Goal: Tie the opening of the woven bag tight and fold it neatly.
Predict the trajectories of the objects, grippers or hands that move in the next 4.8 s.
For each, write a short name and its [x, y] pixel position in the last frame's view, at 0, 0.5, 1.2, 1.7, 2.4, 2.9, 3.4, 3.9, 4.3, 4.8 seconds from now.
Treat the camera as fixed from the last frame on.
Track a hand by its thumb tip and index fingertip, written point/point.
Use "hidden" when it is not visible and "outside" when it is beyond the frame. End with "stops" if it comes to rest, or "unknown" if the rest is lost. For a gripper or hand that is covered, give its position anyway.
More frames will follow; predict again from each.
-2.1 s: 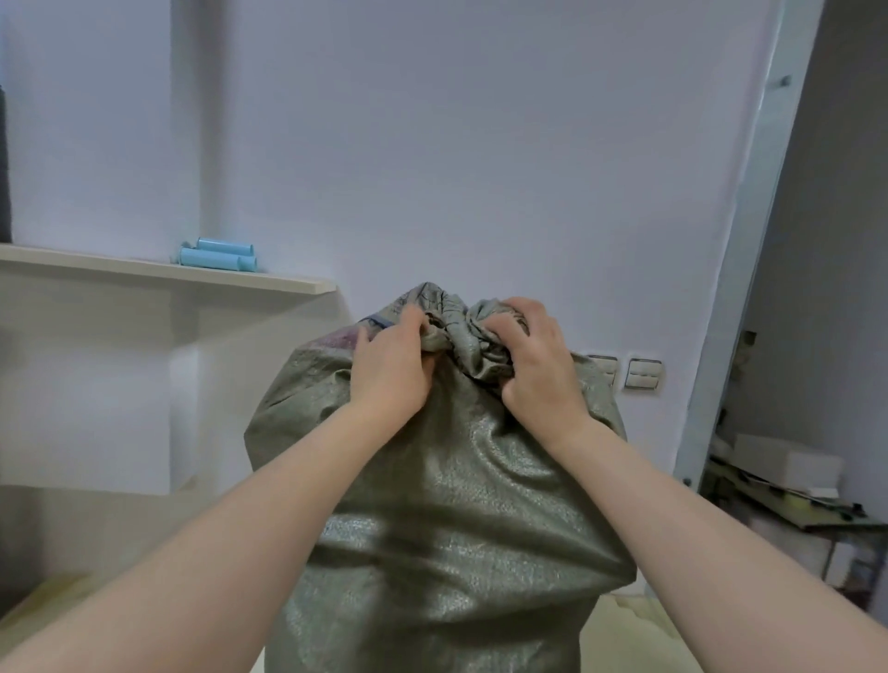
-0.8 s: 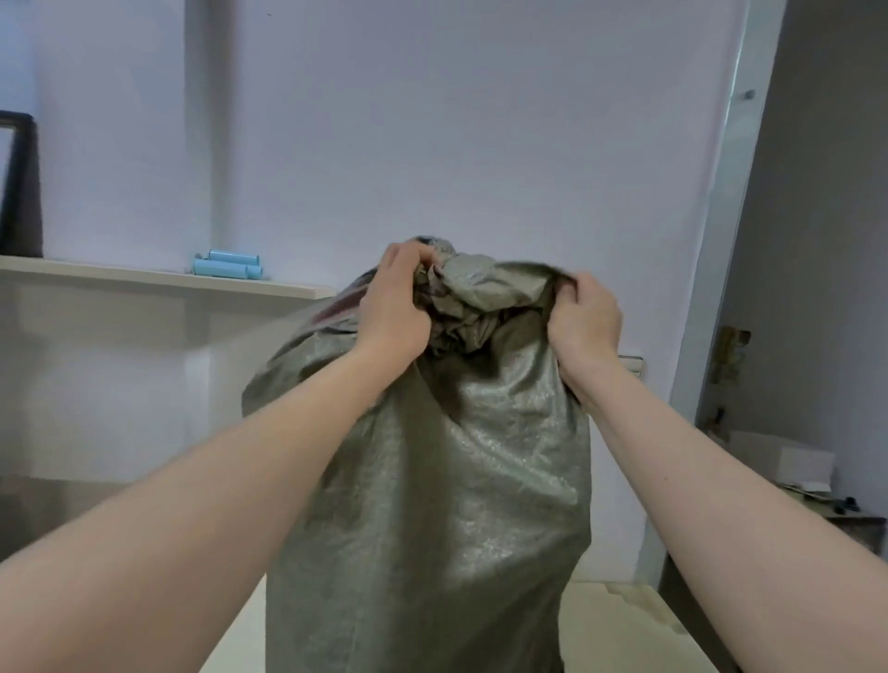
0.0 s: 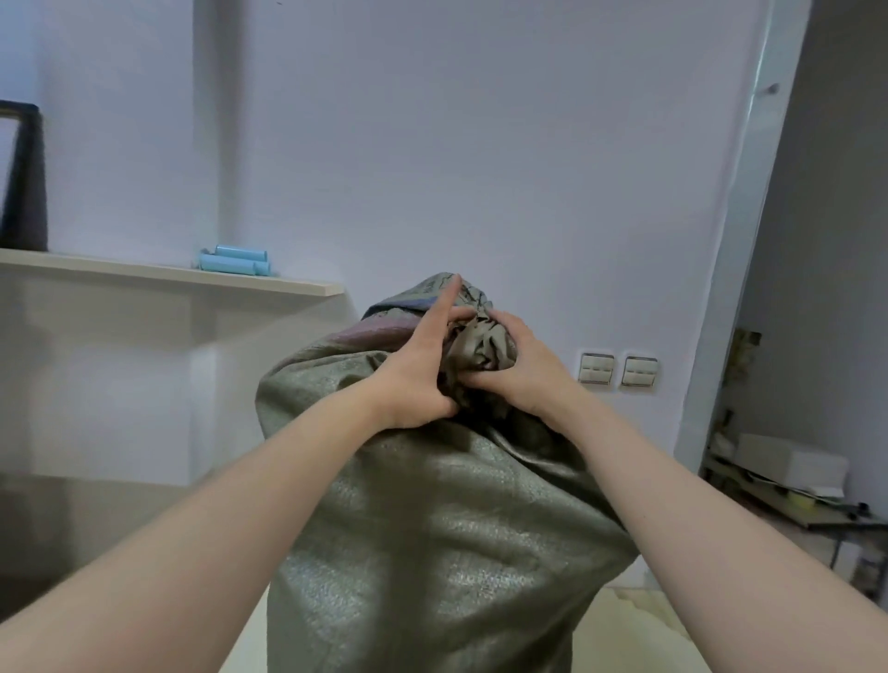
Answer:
green woven bag: [437, 479] [438, 489] [442, 474] [445, 489] [439, 493] [431, 484] [435, 500] [437, 568] [416, 593] [429, 583]
left hand: [462, 404]/[463, 278] [378, 387]/[378, 349] [491, 407]/[454, 303] [427, 377]/[433, 336] [475, 409]/[455, 300] [388, 338]/[407, 318] [412, 386]/[410, 342] [406, 469]/[423, 433] [398, 493]/[424, 463] [403, 461]/[430, 428]
right hand: [449, 374]/[484, 306] [512, 380]/[491, 331] [470, 404]/[472, 319] [474, 339]/[494, 335] [457, 388]/[485, 312] [492, 325]/[485, 275] [497, 359]/[482, 314] [493, 438]/[480, 397] [498, 471]/[483, 432] [510, 450]/[496, 406]

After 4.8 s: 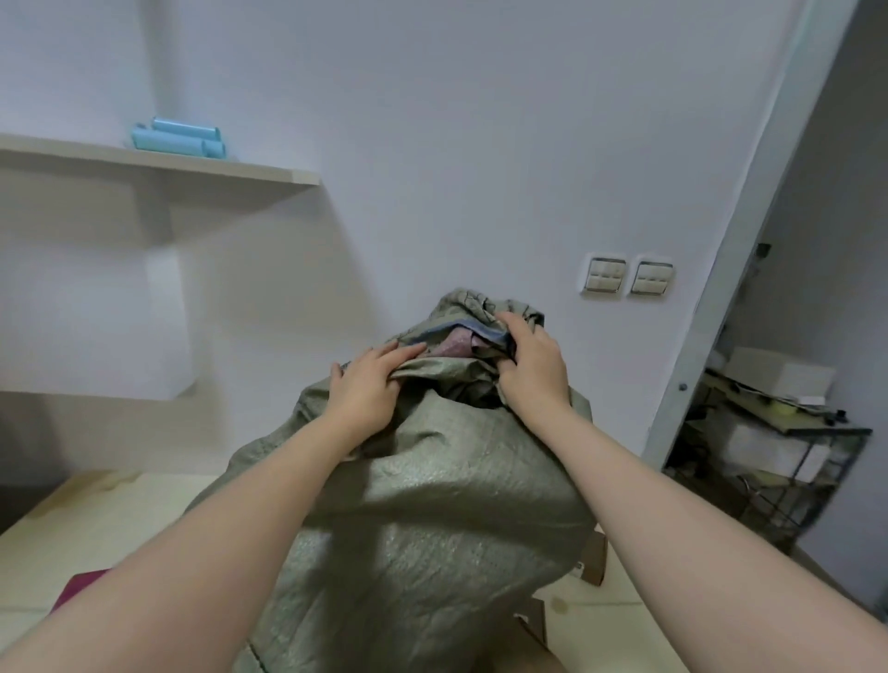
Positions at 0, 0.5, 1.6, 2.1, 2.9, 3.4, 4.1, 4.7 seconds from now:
green woven bag: [423, 493] [413, 474] [407, 436] [400, 460] [398, 474] [412, 456] [414, 420] [415, 446]
left hand: [392, 371]/[422, 336] [455, 348]/[381, 223] [374, 299]/[387, 219] [366, 365]/[357, 295] [432, 419]/[416, 339] [443, 349]/[375, 269] [444, 360]/[359, 247] [429, 388]/[421, 328]
right hand: [513, 358]/[498, 310] [506, 326]/[467, 287] [546, 279]/[546, 296] [491, 385]/[500, 394] [416, 348]/[475, 325] [470, 334]/[493, 304] [501, 333]/[487, 293] [458, 402]/[509, 305]

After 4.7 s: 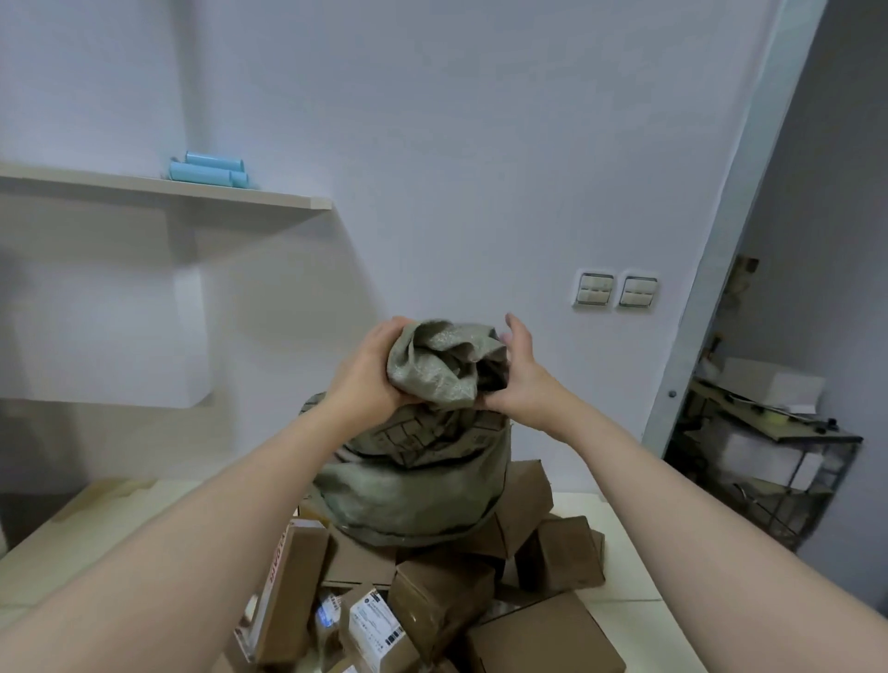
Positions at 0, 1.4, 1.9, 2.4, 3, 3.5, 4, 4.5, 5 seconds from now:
green woven bag: [423, 437] [406, 385] [379, 374] [383, 397] [343, 382] [374, 378] [407, 366] [383, 389] [384, 461]
left hand: [435, 387]/[428, 334] [457, 360]/[412, 313] [371, 317]/[343, 332] [446, 388]/[377, 354] [464, 395]/[420, 356] [368, 339]/[316, 333] [399, 344]/[360, 343] [369, 387]/[321, 373] [369, 449]/[259, 406]
right hand: [460, 398]/[504, 315] [477, 370]/[489, 350] [483, 355]/[471, 348] [453, 402]/[499, 370] [457, 376]/[505, 373] [463, 374]/[493, 369] [430, 396]/[422, 423] [497, 355]/[416, 392] [411, 460]/[434, 432]

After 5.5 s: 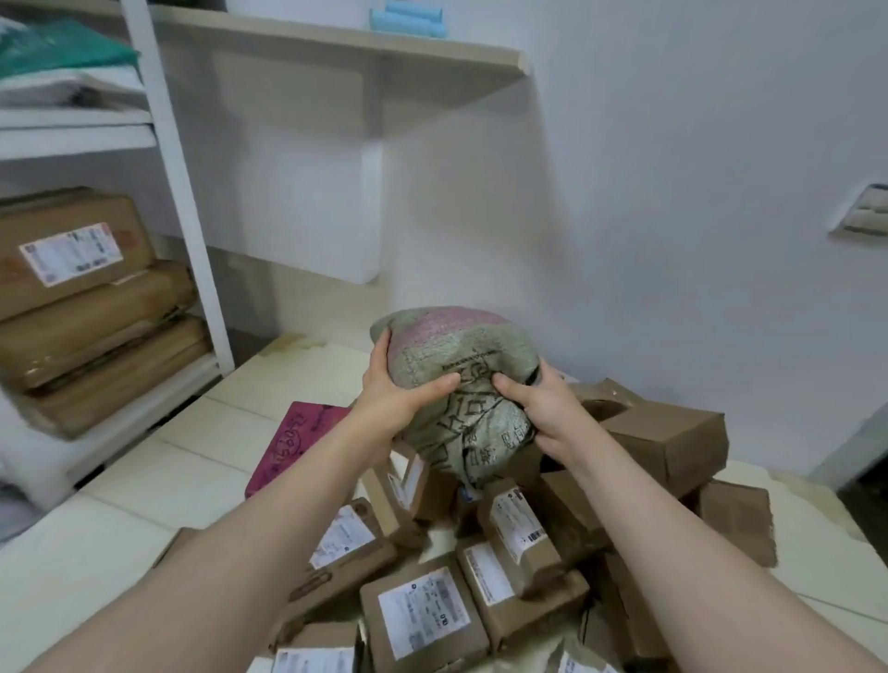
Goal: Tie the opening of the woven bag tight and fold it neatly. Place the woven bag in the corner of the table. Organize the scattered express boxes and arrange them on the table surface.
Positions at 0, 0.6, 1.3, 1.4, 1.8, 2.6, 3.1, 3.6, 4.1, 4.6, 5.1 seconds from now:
green woven bag: [458, 386] [319, 342] [294, 338] [291, 336] [278, 340] stops
worn tape-wrapped cardboard box: [572, 511] hidden hidden hidden hidden [586, 500] [590, 506] [599, 520] stops
oblong cardboard box with barcode label: [510, 423] [510, 423] [510, 423] [510, 423] [510, 423] [510, 423] [510, 423] [496, 432] [403, 428] [397, 441] [397, 441]
tiny cardboard box with label: [519, 534] hidden hidden hidden hidden [509, 517] [417, 488] [405, 433] stops
cardboard box with yellow tape: hidden hidden hidden hidden hidden [456, 405] [456, 405] [456, 405] [456, 405] [469, 416] [416, 391]
cardboard box with blue lettering: hidden hidden [566, 398] [566, 398] [566, 398] [566, 398] [566, 398] [566, 398] [566, 398] [545, 394] [586, 408]
left hand: [462, 379]/[395, 323] [297, 322]/[250, 297] [302, 355]/[298, 329] [303, 354]/[298, 328] [349, 372]/[345, 367] [557, 585]/[558, 497] [428, 493]/[419, 452] [546, 468]/[548, 424] [465, 432]/[453, 395] [547, 425]/[539, 386] [467, 412]/[469, 394]
right hand: [489, 382]/[494, 355] [327, 337]/[354, 335] [326, 369]/[340, 364] [338, 368]/[347, 366] [371, 376]/[364, 369] [556, 552]/[557, 501] [563, 533]/[565, 503] [561, 473]/[560, 446] [581, 467]/[596, 471] [556, 427]/[549, 398] [584, 443]/[586, 417]

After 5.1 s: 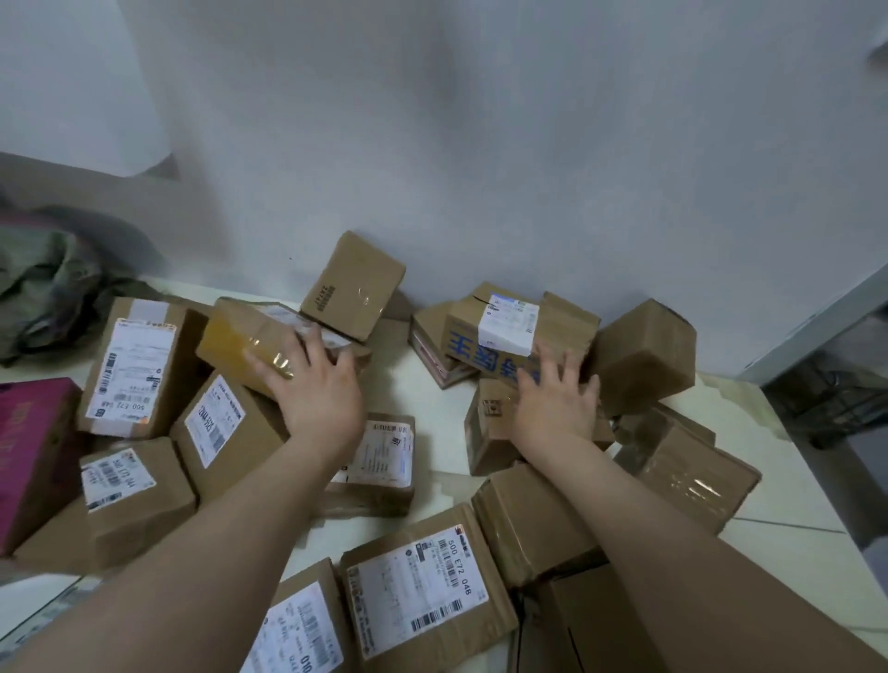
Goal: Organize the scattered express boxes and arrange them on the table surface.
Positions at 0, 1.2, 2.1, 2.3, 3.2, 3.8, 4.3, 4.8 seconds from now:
small taped cardboard box with label: [697, 479] [697, 479] [697, 479] [697, 479] [697, 479] [738, 474] [767, 463] [826, 494]
long flat cardboard box: [604, 624] [604, 624] [604, 624] [604, 624] [744, 668] [718, 651] stops
worn tape-wrapped cardboard box: [534, 520] [570, 518] [587, 558] [587, 558] [594, 511] [639, 509] stops
cardboard box with yellow tape: [271, 347] [286, 320] [286, 320] [286, 320] [286, 320] [286, 320] hidden hidden
cardboard box with blue lettering: [516, 337] [534, 343] stops
cardboard box with large shipping label: [423, 590] [434, 573] [413, 507] stops
square cardboard box with white label: [298, 627] [298, 627] [273, 622] [252, 621] [252, 621] hidden hidden hidden
left hand: [343, 381]/[346, 349] outside/[474, 558] outside outside [657, 612]/[628, 520] [743, 476]/[699, 420] [754, 483]/[758, 451] [809, 518]/[794, 475]
right hand: [516, 403]/[518, 361] [547, 612]/[514, 505] outside outside outside [806, 532]/[800, 489] [829, 478]/[806, 459] [848, 502]/[872, 482]

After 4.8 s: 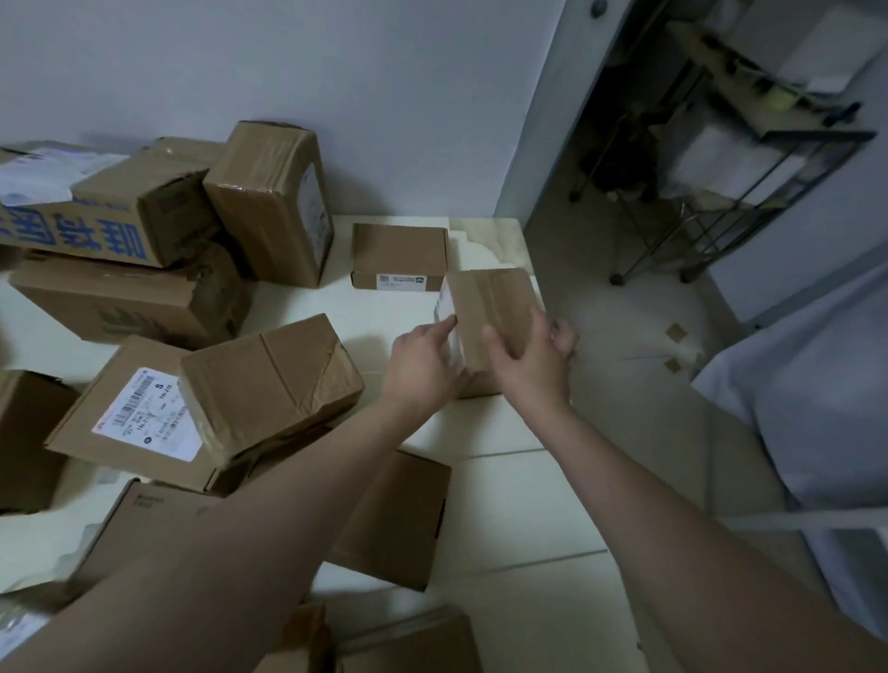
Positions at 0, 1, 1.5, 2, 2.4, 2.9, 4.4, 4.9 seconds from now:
small taped cardboard box with label: [491, 326] [494, 257] [488, 249] [483, 229] stops
small flat cardboard box with red-marked label: [400, 257] [408, 258] [399, 250] [403, 236] stops
long flat cardboard box: [388, 516] [388, 516] [388, 516] [388, 516] [348, 494] [408, 461] [513, 350] [506, 348]
worn tape-wrapped cardboard box: [271, 384] [271, 384] [271, 384] [271, 384] [271, 384] [271, 384] [421, 301] [402, 316]
left hand: [445, 356]/[450, 311] [391, 288]/[397, 226] [376, 235]/[368, 237] [411, 275]/[396, 247] [311, 296]/[248, 241] [360, 385]/[312, 364] [416, 325]/[385, 318] [426, 329]/[372, 317]
right hand: [486, 330]/[534, 303] [532, 267]/[535, 244] [495, 257]/[517, 237] [488, 257]/[521, 218] [332, 472]/[339, 386] [400, 540]/[397, 433] [475, 389]/[501, 335] [472, 409]/[500, 350]

